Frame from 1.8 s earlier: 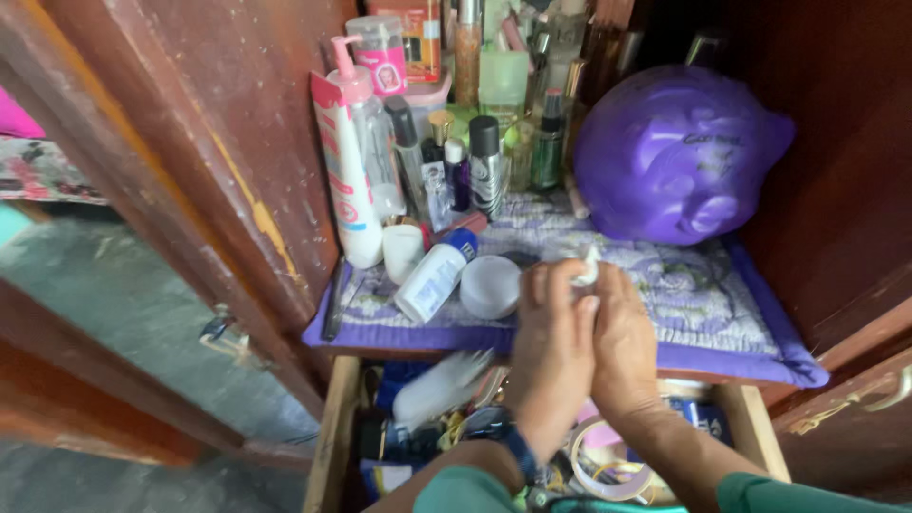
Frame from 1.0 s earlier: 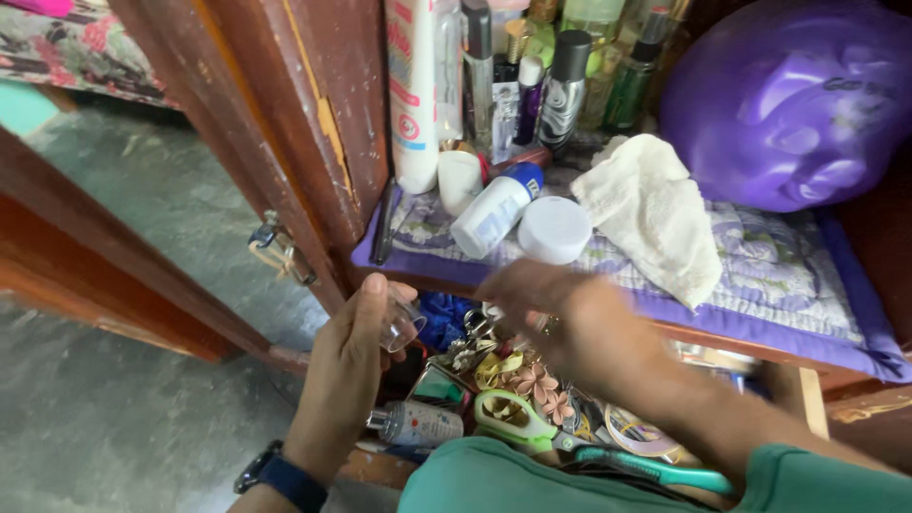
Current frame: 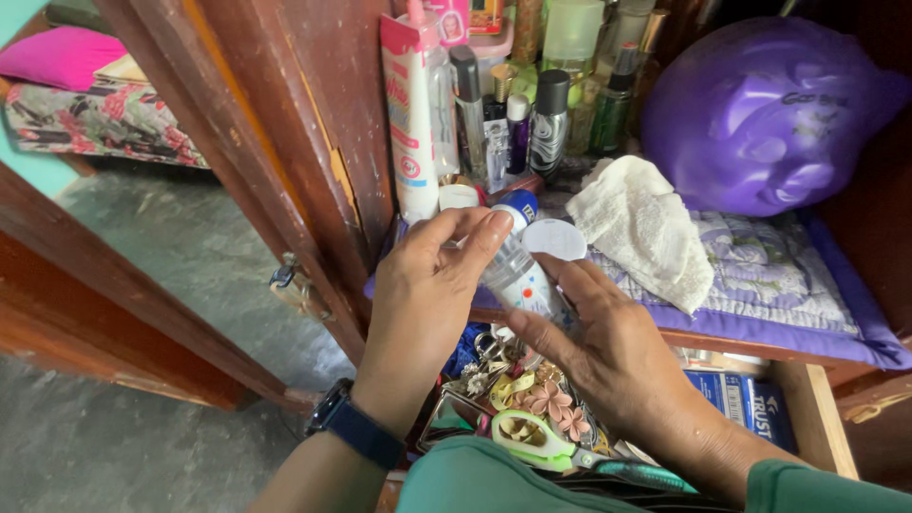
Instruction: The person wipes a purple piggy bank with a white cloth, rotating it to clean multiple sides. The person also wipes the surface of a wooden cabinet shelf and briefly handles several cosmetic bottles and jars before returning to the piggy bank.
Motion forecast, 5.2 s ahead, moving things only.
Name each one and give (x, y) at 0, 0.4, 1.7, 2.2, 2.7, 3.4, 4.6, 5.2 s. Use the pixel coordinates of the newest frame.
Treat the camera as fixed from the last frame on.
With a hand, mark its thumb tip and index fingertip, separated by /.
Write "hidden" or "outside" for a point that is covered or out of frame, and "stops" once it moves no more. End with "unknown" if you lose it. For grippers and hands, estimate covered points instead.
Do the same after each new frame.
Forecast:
purple piggy bank: (762, 118) (762, 118) (762, 118) (762, 118) (762, 118) (781, 98) (704, 163) (698, 186)
white cloth: (644, 231) (644, 231) (618, 228) (624, 224) (718, 200) (845, 190) (791, 124) (732, 127)
small spray bottle with dotted white label: (524, 288) (545, 303) (443, 206) (424, 205) stops
clear plastic bottle cap: (492, 242) (506, 241) hidden (416, 165) stops
left hand: (499, 228)/(494, 230) (488, 226)/(510, 227) (451, 204)/(419, 113) (537, 238)/(555, 164) (631, 216)/(639, 148) (774, 63)/(647, 88) (693, 64)/(648, 58) (653, 86)/(628, 55)
right hand: (521, 324)/(532, 260) (567, 275)/(524, 261) (578, 198)/(608, 170) (565, 191)/(583, 166) (688, 155)/(720, 122) (875, 131)/(847, 134) (808, 49)/(811, 18) (670, 78)/(678, 53)

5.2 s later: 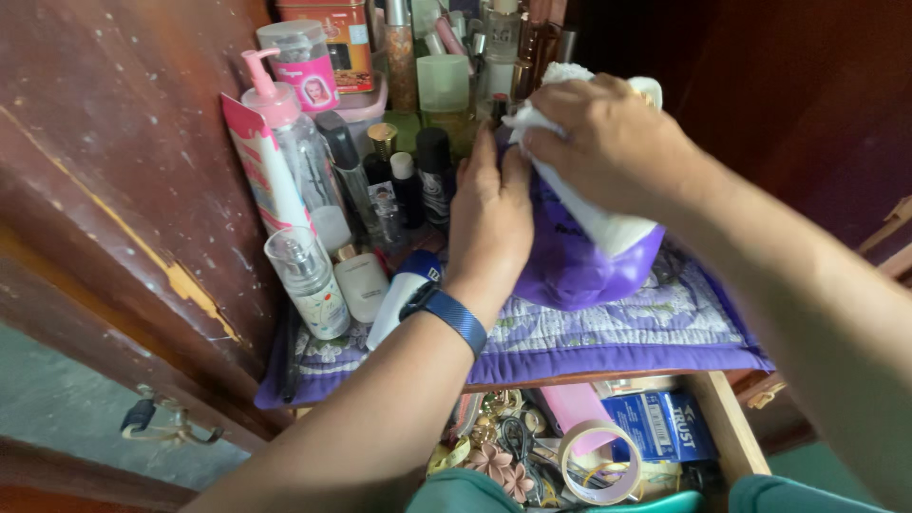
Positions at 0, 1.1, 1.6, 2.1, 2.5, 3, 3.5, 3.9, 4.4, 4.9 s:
purple piggy bank: (577, 242) (573, 202) (589, 239) (562, 152) (588, 195) (580, 201) (621, 221) (621, 242) (604, 279) (650, 175)
white cloth: (591, 192) (654, 183) (594, 181) (622, 179) (620, 279) (656, 195) (728, 220) (651, 183) (600, 139) (628, 252)
left hand: (515, 150)/(488, 118) (527, 152)/(499, 121) (523, 158)/(498, 122) (524, 155)/(496, 120) (522, 155)/(495, 122) (529, 156)/(501, 124) (551, 168)/(532, 128) (553, 181)/(518, 128) (528, 181)/(506, 136) (552, 177)/(555, 142)
right hand: (528, 142)/(533, 114) (641, 140)/(655, 124) (538, 136)/(556, 87) (545, 263)/(559, 199) (613, 282)/(674, 227) (670, 147)/(649, 148) (740, 174)/(687, 182) (596, 151)/(636, 106) (564, 176)/(582, 132) (608, 362)/(568, 309)

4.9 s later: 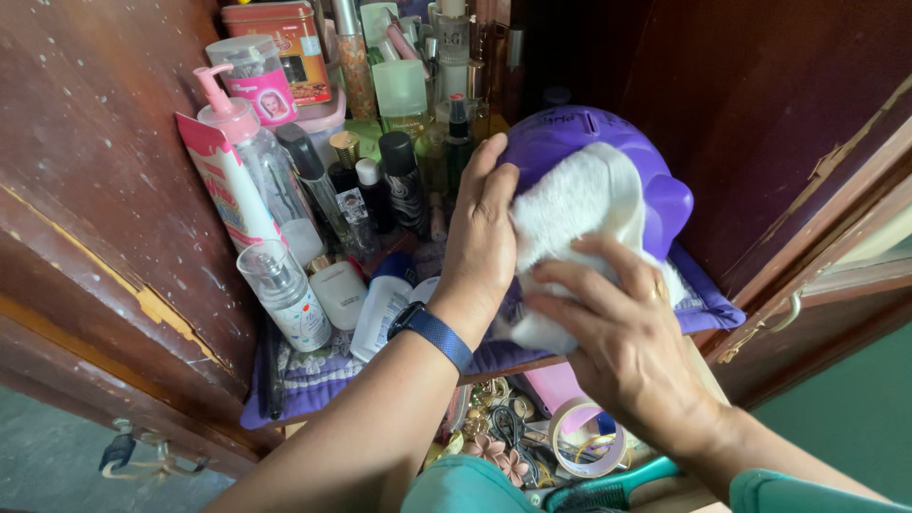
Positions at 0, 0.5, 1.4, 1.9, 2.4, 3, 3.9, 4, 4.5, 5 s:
purple piggy bank: (591, 157) (569, 174) (582, 201) (578, 199) (577, 201) (576, 207) (577, 202) (579, 201) (567, 204) (568, 208)
white cloth: (577, 228) (614, 233) (664, 199) (641, 169) (605, 158) (450, 184) (470, 242) (485, 261) (514, 308) (529, 308)
left hand: (502, 167)/(502, 134) (519, 182)/(514, 153) (528, 184)/(525, 163) (525, 169)/(502, 131) (491, 149)/(494, 141) (428, 144)/(422, 100) (507, 105)/(511, 103) (482, 130)/(481, 133) (464, 190)/(472, 191) (477, 202)/(467, 202)
right hand: (572, 333)/(529, 288) (616, 350)/(557, 279) (665, 153)/(651, 146) (635, 145)/(652, 134) (586, 261)/(542, 193) (630, 152)/(644, 113) (594, 160)/(626, 116) (595, 158)/(625, 114) (590, 160)/(619, 120) (600, 157)/(625, 122)

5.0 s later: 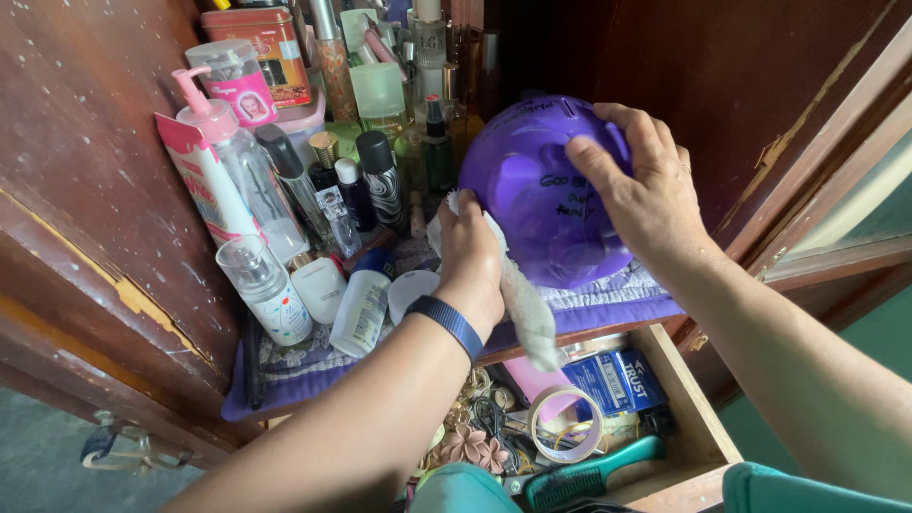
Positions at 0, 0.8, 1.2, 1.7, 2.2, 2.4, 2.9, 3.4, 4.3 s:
purple piggy bank: (549, 192) (607, 304) (605, 379) (569, 438) (588, 475) (585, 460) (545, 437) (562, 429) (562, 429)
white cloth: (516, 292) (457, 334) (485, 318) (516, 333) (539, 350) (547, 352) (493, 333) (499, 295) (568, 238)
left hand: (465, 190)/(457, 192) (505, 218)/(534, 220) (550, 277)/(575, 250) (521, 362)/(520, 335) (530, 376)/(530, 355) (527, 356)/(527, 335) (453, 307)/(446, 281) (450, 253)/(454, 239) (497, 211)/(498, 218)
right hand: (578, 144)/(602, 114) (683, 394)/(659, 344) outside/(637, 421) outside/(619, 497) outside outside outside (675, 365)/(664, 364) (540, 198)/(552, 183)

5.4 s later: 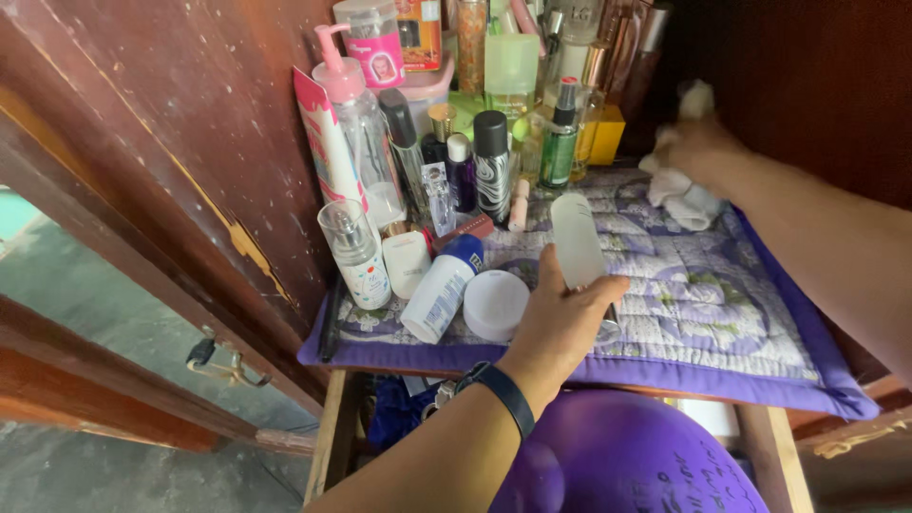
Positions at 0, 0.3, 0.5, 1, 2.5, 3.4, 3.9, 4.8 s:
white cloth: (684, 178) (665, 203) (675, 297) (753, 385) hidden (681, 277) (642, 312) (662, 362)
frosted bottle with silver cap: (580, 249) (581, 253) (584, 251) (584, 249) (631, 246) (633, 222) (634, 212) (589, 219)
left hand: (623, 281)/(586, 259) (620, 281)/(584, 259) (624, 277)/(582, 247) (620, 269)/(556, 244) (644, 256)/(646, 198) (620, 356)/(601, 253) (629, 339)/(586, 250) (595, 169)/(570, 155)
right hand: (658, 150)/(658, 131) (656, 183)/(649, 162) (642, 251)/(619, 236) (701, 287)/(695, 251) (656, 180)/(645, 154) (648, 175)/(681, 151) (598, 236)/(634, 228) (639, 259)/(622, 262)

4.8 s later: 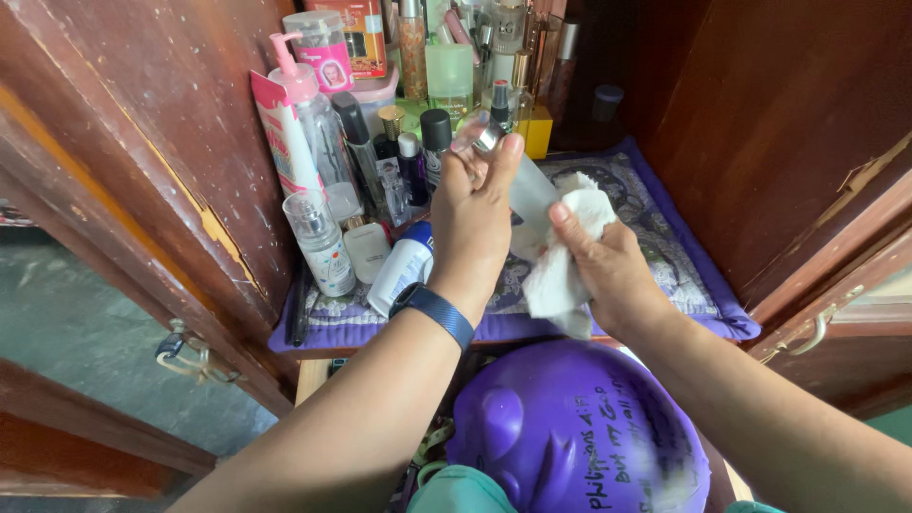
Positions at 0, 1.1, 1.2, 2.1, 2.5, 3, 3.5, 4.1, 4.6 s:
white cloth: (567, 256) (579, 185) (578, 184) (581, 187) (581, 187) (588, 200) (577, 196) (569, 208) (568, 198)
frosted bottle with silver cap: (519, 182) (494, 114) (490, 128) stops
slim pink patterned spray bottle: (563, 74) (563, 74) (563, 74) (567, 47) (567, 99) (532, 162) (597, 267) (605, 265) (596, 191)
left hand: (515, 136)/(498, 131) (503, 114)/(468, 30) (502, 114)/(473, 20) (522, 214)/(520, 135) (567, 187)/(520, 114) (547, 209)/(520, 206) (604, 237)/(597, 273) (592, 237)/(595, 275) (601, 259)/(579, 290)
right hand: (561, 213)/(551, 223) (542, 167)/(560, 139) (556, 152)/(576, 144) (569, 65)/(590, 31) (569, 102)/(598, 68) (597, 199)/(597, 192) (592, 160)/(588, 163) (579, 174)/(598, 173) (569, 208)/(571, 198)

